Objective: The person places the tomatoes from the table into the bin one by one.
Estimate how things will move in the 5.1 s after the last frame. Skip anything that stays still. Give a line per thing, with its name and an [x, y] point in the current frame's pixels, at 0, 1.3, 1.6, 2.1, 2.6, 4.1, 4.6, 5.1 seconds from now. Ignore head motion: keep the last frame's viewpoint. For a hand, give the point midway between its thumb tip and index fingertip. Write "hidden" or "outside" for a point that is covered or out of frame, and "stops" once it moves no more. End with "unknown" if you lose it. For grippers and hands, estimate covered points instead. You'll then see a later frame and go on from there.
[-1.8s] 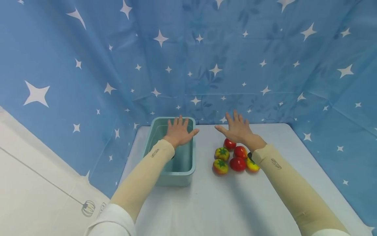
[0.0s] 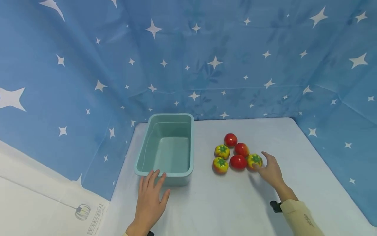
red and yellow tomato: [254, 162] [251, 147] [237, 136] [204, 132] [177, 140] [155, 171] stops
right hand: [262, 160] [258, 146] [243, 135] [211, 131] [184, 140] [183, 146] [221, 144] [225, 162]

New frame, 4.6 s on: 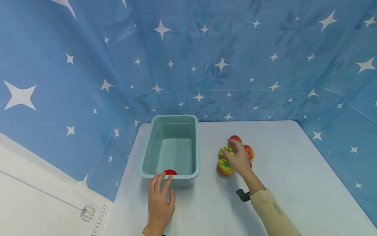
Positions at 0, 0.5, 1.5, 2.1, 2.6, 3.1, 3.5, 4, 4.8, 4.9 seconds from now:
red and yellow tomato: [225, 167] [225, 167] [223, 158] [209, 144] [190, 150] [178, 154] [176, 165] [183, 172] stops
right hand: [228, 146] [230, 164] [226, 159] [213, 145] [193, 150] [181, 155] [180, 160] [198, 152] [253, 161] [254, 163]

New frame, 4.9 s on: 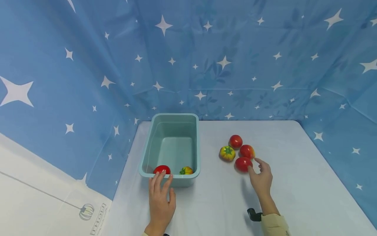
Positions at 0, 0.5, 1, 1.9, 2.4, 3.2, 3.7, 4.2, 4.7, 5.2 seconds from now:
red and yellow tomato: [243, 165] [242, 164] [242, 166] [240, 175] [240, 168] [214, 140] [194, 138] [176, 147] [160, 159] [160, 159]
right hand: [256, 163] [247, 165] [244, 169] [245, 175] [243, 165] [221, 136] [204, 135] [185, 145] [181, 149] [210, 137]

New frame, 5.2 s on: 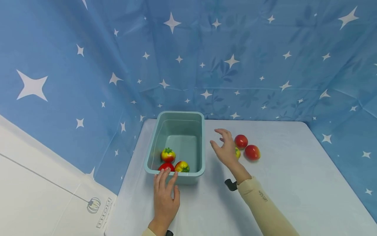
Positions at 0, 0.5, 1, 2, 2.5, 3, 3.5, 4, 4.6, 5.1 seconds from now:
red and yellow tomato: [237, 153] [232, 152] [231, 152] [229, 152] [223, 142] [212, 133] [196, 135] [186, 139] [170, 141] [170, 141]
right hand: [216, 136] [235, 144] [235, 149] [232, 152] [225, 141] [215, 131] [198, 134] [189, 140] [199, 137] [232, 138]

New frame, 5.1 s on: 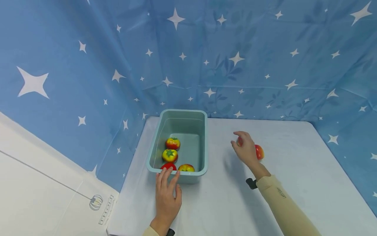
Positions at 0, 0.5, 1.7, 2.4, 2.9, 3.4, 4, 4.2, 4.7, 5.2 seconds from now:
red and yellow tomato: [259, 152] [255, 151] [269, 159] [254, 152] [239, 145] [226, 139] [207, 130] [200, 132] [193, 133] [191, 143]
right hand: [236, 137] [254, 147] [273, 160] [258, 151] [241, 144] [229, 138] [212, 129] [207, 130] [199, 133] [206, 134]

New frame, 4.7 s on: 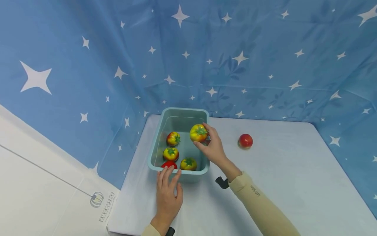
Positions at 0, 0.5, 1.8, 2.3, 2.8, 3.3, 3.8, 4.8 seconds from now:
red and yellow tomato: [199, 133] [196, 143] stops
red and yellow tomato: [246, 141] [246, 141] [243, 144] [247, 147] [253, 151] [255, 153] [238, 134] [200, 130]
right hand: [202, 133] [208, 134] [248, 144] [252, 148] [257, 152] [260, 151] [242, 133] [203, 129]

